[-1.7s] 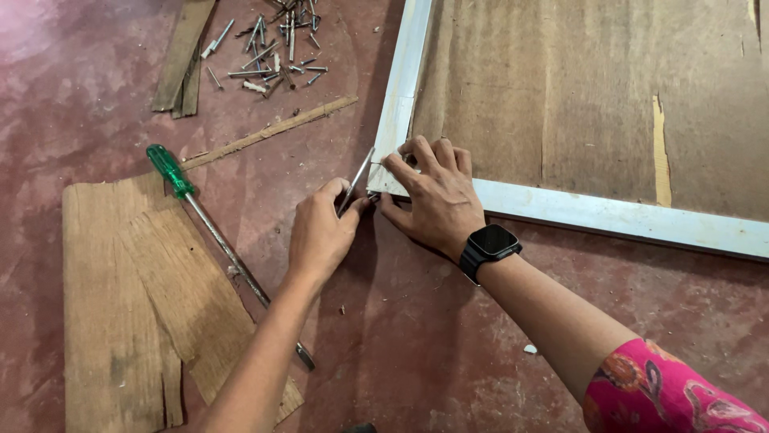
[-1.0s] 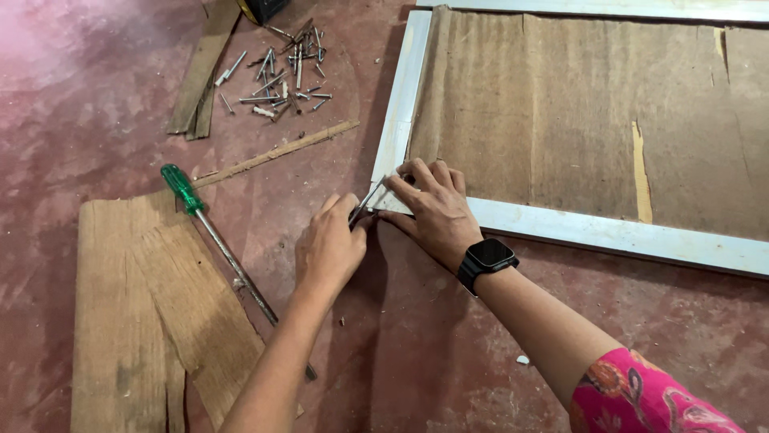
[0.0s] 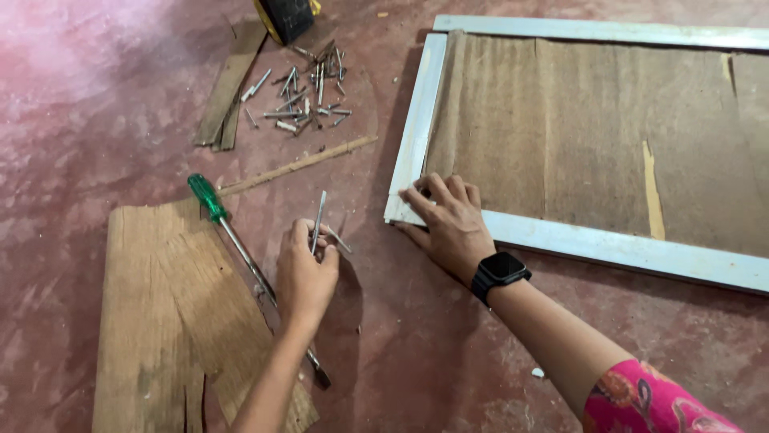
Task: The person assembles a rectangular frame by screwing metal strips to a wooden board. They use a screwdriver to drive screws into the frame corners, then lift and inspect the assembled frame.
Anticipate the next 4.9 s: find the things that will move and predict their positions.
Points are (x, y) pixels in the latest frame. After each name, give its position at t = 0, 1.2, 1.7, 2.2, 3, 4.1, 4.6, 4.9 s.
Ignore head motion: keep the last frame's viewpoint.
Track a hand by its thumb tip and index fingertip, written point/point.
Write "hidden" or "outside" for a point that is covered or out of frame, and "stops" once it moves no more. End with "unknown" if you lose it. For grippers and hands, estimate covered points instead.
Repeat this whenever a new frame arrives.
wooden board with metal frame: (619, 142) (656, 119) (690, 101) outside outside outside outside outside
blue-handled screwdriver: (314, 247) (292, 220) stops
long metal screw: (340, 242) (334, 203) (334, 203) hidden hidden hidden hidden hidden
left hand: (332, 248)/(321, 235) (405, 166)/(393, 186) (418, 167)/(423, 193) (455, 22)/(479, 75) outside outside outside outside
right hand: (398, 226)/(402, 193) (504, 239)/(510, 202) (599, 224)/(564, 185) outside outside outside outside outside

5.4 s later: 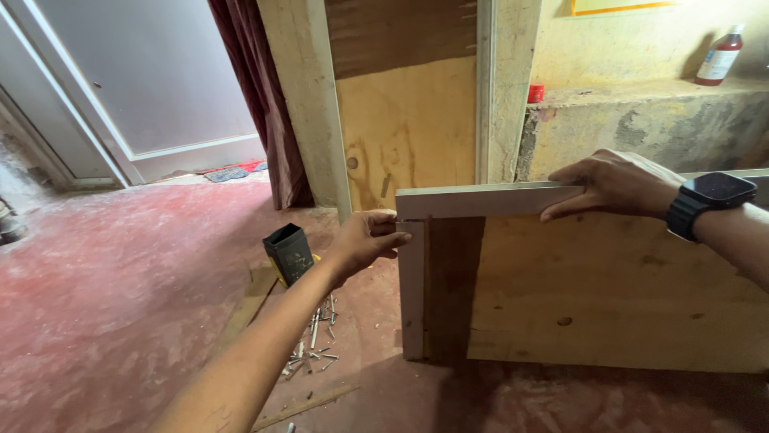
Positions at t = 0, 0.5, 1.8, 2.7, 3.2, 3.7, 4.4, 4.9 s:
wooden board with metal frame: (603, 285) (602, 284) (634, 292) (657, 289) (639, 293) (632, 295) (635, 285) (631, 285)
left hand: (408, 237)/(410, 225) (410, 236)/(414, 220) (555, 202)/(514, 149) (580, 73)/(529, 7) (550, 173)/(521, 186) (565, 173)/(527, 194) (555, 220)/(545, 178) (523, 198)/(535, 189)
right hand: (546, 221)/(558, 197) (539, 223)/(549, 191) (544, 235)/(549, 210) (548, 238)/(572, 214) (633, 240)/(618, 177) outside outside outside

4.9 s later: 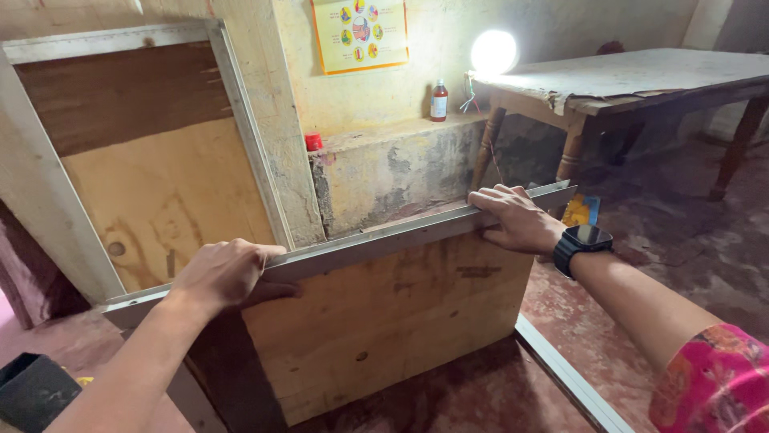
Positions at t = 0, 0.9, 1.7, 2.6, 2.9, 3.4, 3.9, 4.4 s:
wooden board with metal frame: (379, 313) (375, 305) (384, 315) (385, 309) (398, 315) (397, 308) (385, 312) (376, 313)
left hand: (270, 266)/(285, 252) (254, 263)/(288, 253) (257, 266)/(287, 259) (304, 278)/(291, 253) (219, 136)/(164, 82) (173, 201)/(177, 179) outside/(7, 355) (74, 364)/(125, 344)
right hand: (487, 238)/(471, 203) (416, 186)/(428, 155) (381, 195)/(392, 169) (307, 231)/(347, 242) (317, 238)/(352, 250) (318, 234)/(354, 241) (331, 233)/(358, 237) (326, 234)/(351, 235)

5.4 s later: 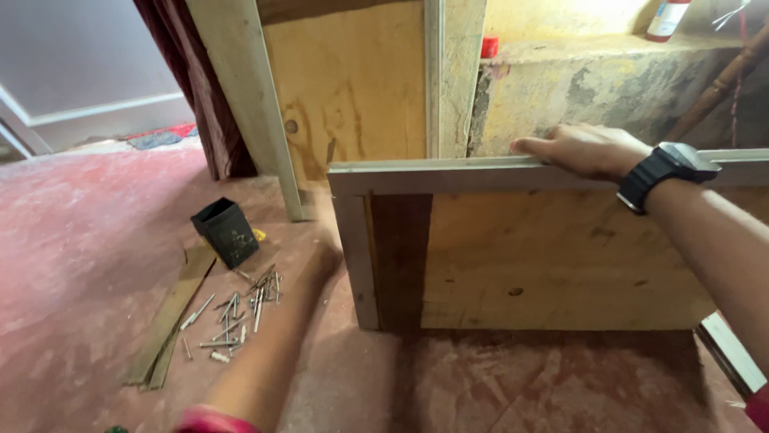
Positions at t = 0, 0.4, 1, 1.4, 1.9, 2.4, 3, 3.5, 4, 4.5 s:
wooden board with metal frame: (559, 253) (569, 249) (574, 253) (582, 251) (593, 261) (600, 263) (597, 267) (602, 257) (608, 260) (608, 263)
left hand: (283, 184)/(316, 184) (292, 179)/(320, 178) (322, 160)/(346, 161) (262, 135)/(294, 133) (312, 142)/(343, 143) (329, 148)/(363, 158) (391, 55)/(365, 17) (457, 169)/(478, 152) (450, 179)/(470, 154) (361, 199)/(391, 184)
right hand: (521, 144)/(551, 163) (519, 146)/(549, 168) (520, 145)/(539, 166) (525, 146)/(546, 168) (525, 146)/(535, 144) (533, 142)/(550, 97) (531, 147)/(548, 107) (543, 132)/(554, 106) (587, 209)/(573, 147) (584, 215)/(560, 170)

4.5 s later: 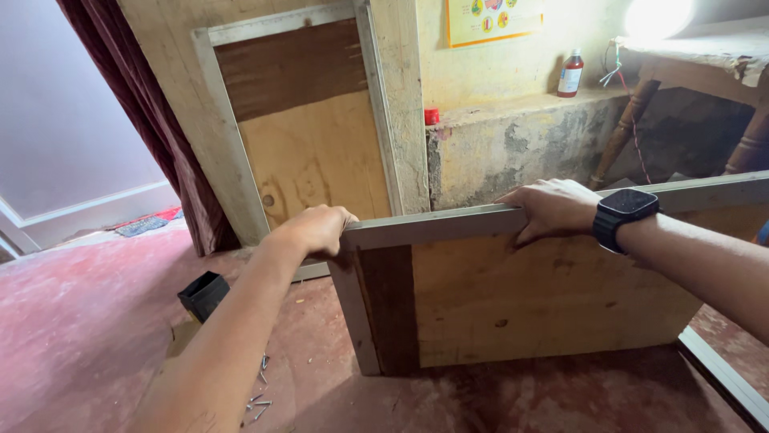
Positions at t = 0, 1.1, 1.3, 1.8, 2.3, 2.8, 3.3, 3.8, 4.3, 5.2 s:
wooden board with metal frame: (541, 286) (525, 283) (524, 291) (513, 362) (514, 373) (512, 376) (493, 384) (500, 376) (502, 379) (508, 380)
left hand: (332, 256)/(357, 240) (298, 268)/(311, 271) (292, 279)/(309, 282) (311, 429)/(324, 418) outside outside outside (324, 421)/(312, 391) outside/(347, 429) (329, 418)/outside
right hand: (517, 249)/(494, 213) (472, 264)/(475, 239) (480, 268)/(466, 253) outside/(452, 398) outside/(452, 431) outside outside outside outside (687, 421)/(713, 420)

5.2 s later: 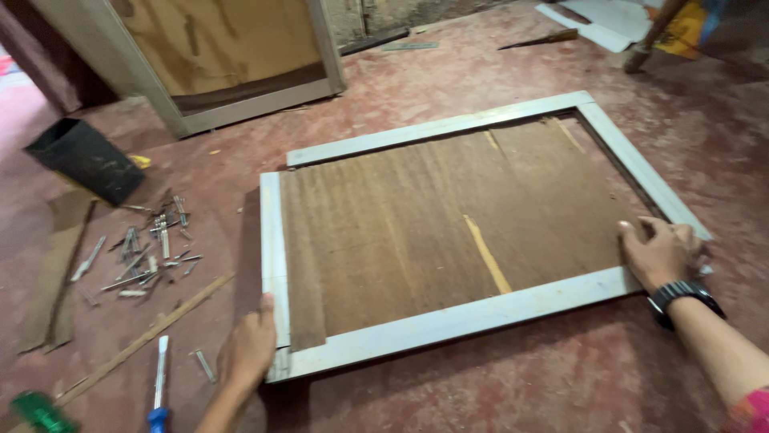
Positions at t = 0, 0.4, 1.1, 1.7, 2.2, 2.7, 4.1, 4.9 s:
wooden board with metal frame: (457, 223) (451, 224) (441, 218) (443, 213) (449, 230) (453, 229) (424, 153) (430, 164)
left hand: (267, 296)/(271, 330) (279, 301)/(259, 321) (266, 303)/(264, 304) (265, 308)/(260, 301) (273, 290)/(251, 287) (259, 275)/(259, 301) (218, 256)/(211, 266) (229, 272)/(203, 257)

